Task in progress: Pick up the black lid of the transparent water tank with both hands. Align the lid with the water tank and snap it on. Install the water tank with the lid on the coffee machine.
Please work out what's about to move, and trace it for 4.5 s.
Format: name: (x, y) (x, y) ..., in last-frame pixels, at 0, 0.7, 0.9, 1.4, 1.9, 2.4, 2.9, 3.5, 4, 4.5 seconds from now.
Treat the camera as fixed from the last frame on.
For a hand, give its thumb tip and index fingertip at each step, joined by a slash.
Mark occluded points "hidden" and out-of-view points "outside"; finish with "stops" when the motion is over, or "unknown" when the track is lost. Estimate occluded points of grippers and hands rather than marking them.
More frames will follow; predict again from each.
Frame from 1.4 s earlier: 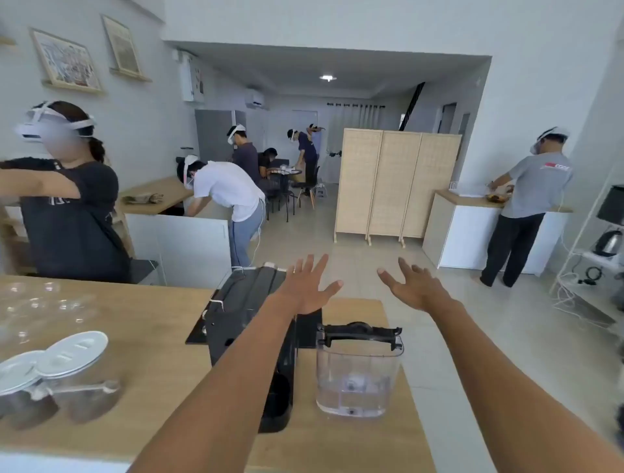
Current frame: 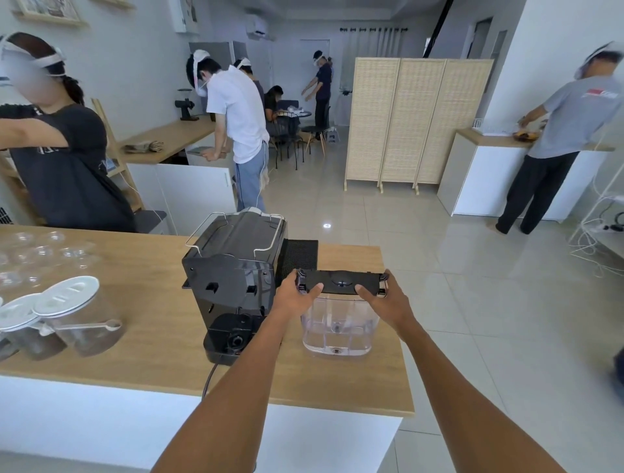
transparent water tank: (339, 324) (339, 324) (339, 324) (339, 324) (339, 324) (339, 318) (339, 321) (312, 331) (238, 316) (222, 307)
black water tank lid: (341, 282) (342, 274) (342, 273) (341, 273) (342, 279) (340, 278) (341, 282) (308, 285) (218, 266) (199, 260)
left hand: (325, 283)/(300, 273) (328, 291)/(298, 260) (327, 287)/(296, 259) (314, 266)/(304, 272) (314, 268)/(305, 265) (322, 290)/(301, 263) (330, 295)/(303, 268) (287, 307)/(258, 268) (206, 287)/(185, 252) (192, 280)/(176, 252)
right hand: (355, 286)/(372, 276) (358, 288)/(377, 263) (359, 286)/(380, 262) (378, 271)/(379, 270) (379, 273)/(375, 265) (373, 284)/(377, 266) (358, 301)/(376, 269) (335, 306)/(358, 266) (254, 289)/(286, 252) (234, 283)/(263, 252)

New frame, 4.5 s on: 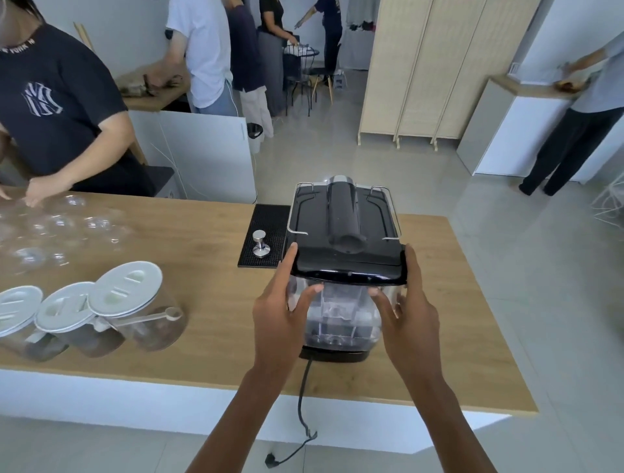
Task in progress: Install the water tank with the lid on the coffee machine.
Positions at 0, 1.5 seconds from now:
black water tank lid: (349, 263) (346, 277)
left hand: (316, 282)/(291, 245) (311, 299)/(287, 261)
right hand: (372, 286)/(409, 246) (364, 301)/(408, 263)

